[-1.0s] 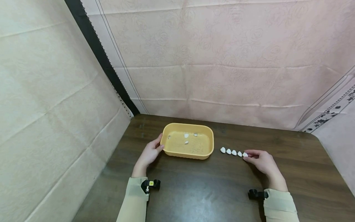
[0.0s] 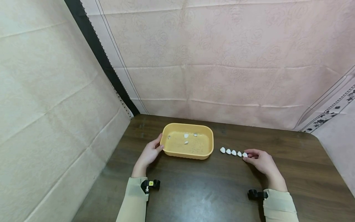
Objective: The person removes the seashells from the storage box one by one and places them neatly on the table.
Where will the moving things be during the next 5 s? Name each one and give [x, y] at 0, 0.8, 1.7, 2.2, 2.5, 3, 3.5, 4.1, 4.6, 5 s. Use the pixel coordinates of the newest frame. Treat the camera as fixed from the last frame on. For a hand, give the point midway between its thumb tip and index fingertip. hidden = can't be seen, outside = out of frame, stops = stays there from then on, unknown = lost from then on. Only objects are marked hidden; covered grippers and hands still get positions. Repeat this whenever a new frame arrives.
right hand: [243, 156] [244, 157] [245, 156] [244, 150] [229, 145] [193, 142] [187, 136] [184, 135] [184, 139] [184, 140]

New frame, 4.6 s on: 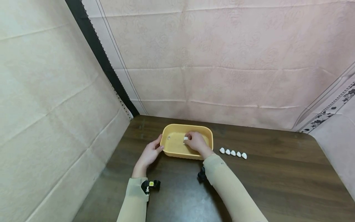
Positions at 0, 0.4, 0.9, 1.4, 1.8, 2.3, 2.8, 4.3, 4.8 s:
large white triangular seashell: [186, 138] [186, 140] [186, 140] [187, 139] [187, 139] [188, 139] [188, 138] [204, 130] [229, 144]
right hand: [183, 139] [184, 140] [184, 140] [184, 140] [184, 140] [184, 140] [184, 139] [199, 130] [223, 144]

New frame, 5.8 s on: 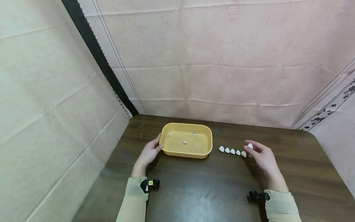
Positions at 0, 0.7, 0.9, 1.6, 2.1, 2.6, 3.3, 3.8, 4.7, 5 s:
large white triangular seashell: [250, 146] [254, 152] [255, 152] [254, 153] [255, 151] [253, 152] [251, 153] stops
right hand: [244, 144] [251, 152] [250, 153] [251, 152] [251, 153] [250, 153] [249, 154] stops

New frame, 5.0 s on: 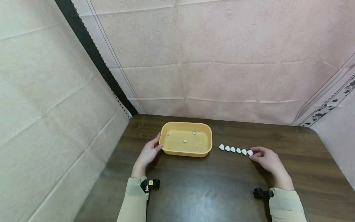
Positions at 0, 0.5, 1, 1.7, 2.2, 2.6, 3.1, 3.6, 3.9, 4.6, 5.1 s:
right hand: [249, 153] [251, 154] [251, 153] [208, 141] [186, 141] [185, 142] [184, 143] [183, 143] stops

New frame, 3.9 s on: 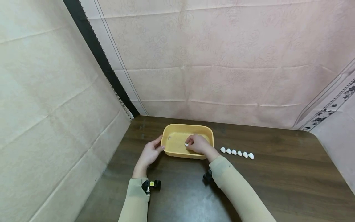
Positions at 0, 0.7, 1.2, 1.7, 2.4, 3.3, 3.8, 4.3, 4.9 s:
small white seashell: [186, 145] [186, 146] [186, 146] [187, 147] [186, 147] [192, 137] [212, 139] [242, 148] [256, 154]
right hand: [185, 146] [186, 147] [185, 148] [185, 148] [185, 148] [190, 138] [210, 139] [240, 147] [254, 155]

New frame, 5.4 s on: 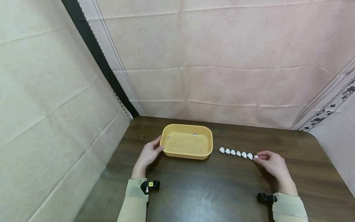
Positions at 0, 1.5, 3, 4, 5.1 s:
right hand: [254, 158] [253, 157] [237, 150] [190, 137] [190, 137]

